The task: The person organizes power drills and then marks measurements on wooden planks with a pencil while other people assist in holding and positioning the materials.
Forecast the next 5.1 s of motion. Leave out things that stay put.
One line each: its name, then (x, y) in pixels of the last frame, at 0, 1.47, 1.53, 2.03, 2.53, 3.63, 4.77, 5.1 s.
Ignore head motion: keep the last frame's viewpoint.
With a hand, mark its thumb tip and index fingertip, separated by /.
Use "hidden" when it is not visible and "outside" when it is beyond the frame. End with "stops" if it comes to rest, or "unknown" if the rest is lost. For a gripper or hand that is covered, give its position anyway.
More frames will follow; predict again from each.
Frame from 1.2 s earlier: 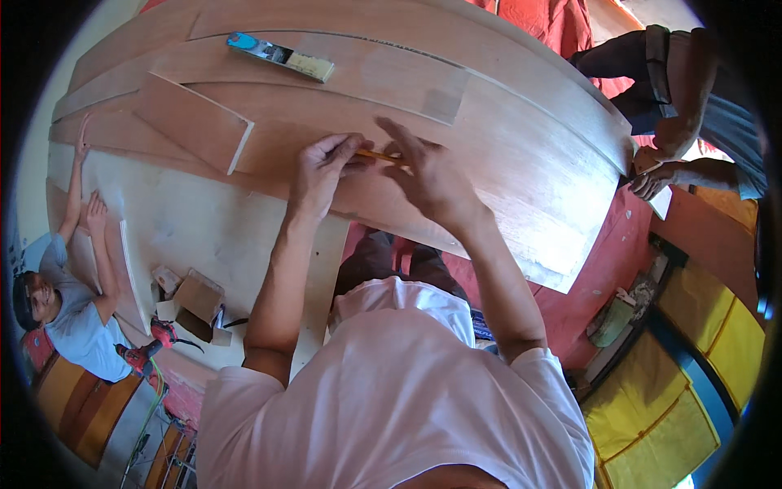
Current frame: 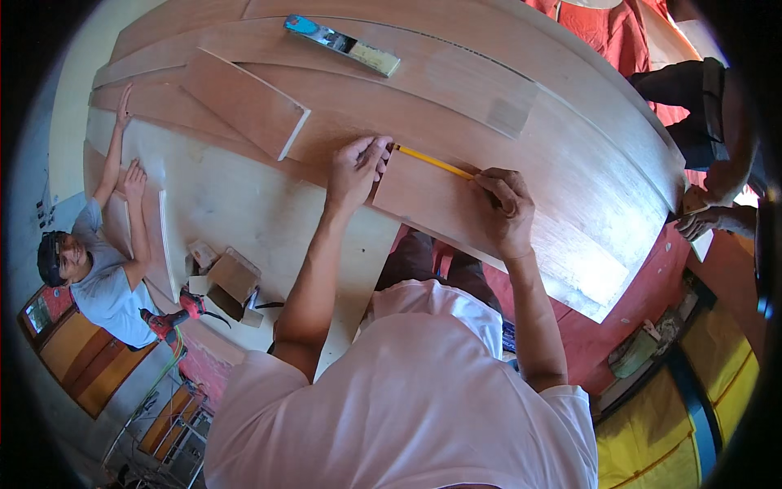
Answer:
yellow pencil: (435, 163) (520, 228) (519, 227) (530, 221) (545, 263) (526, 226) (299, 185) (346, 208)
left hand: (381, 136)/(390, 139) (463, 232)/(465, 193) (464, 233)/(466, 193) (465, 231)/(465, 192) (435, 206)/(451, 177) (337, 270)/(295, 277) (358, 274)/(332, 263) (340, 269)/(301, 266)
right hand: (481, 186)/(481, 178) (492, 200)/(499, 194) (494, 201)/(501, 194) (490, 204)/(499, 194) (567, 235)/(566, 214) (505, 233)/(526, 184) (297, 199)/(280, 157) (337, 220)/(328, 178)

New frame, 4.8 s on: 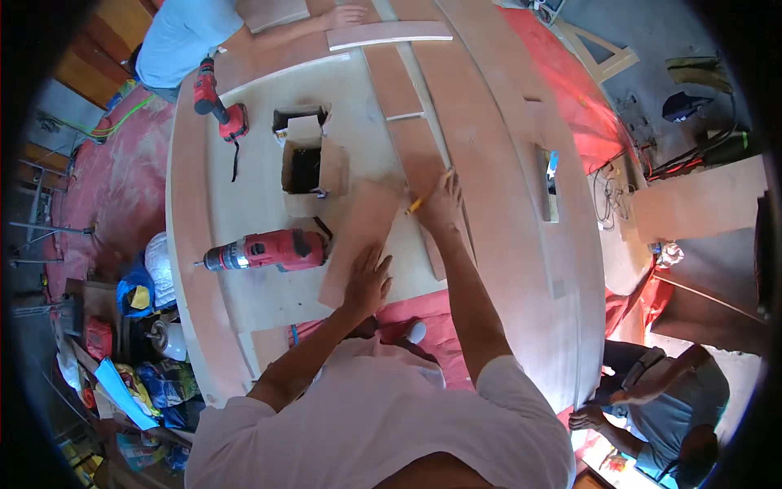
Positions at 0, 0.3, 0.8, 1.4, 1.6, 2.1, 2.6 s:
yellow pencil: (428, 193) (436, 238) (423, 235) (431, 190) (419, 148) (421, 148) (418, 140)
short plywood offcut: (360, 242) (360, 238) (360, 242) (382, 236) stops
left hand: (389, 279)/(387, 253) (379, 262)/(365, 228) (380, 249)/(363, 219) (399, 137)/(385, 128) (389, 136)/(380, 128) (386, 138)/(379, 132) (389, 140)/(383, 133)
right hand: (412, 196)/(445, 170) (420, 237)/(451, 214) (408, 234)/(435, 209) (420, 182)/(434, 163) (417, 132)/(418, 132) (423, 129)/(421, 134) (421, 135)/(420, 121)

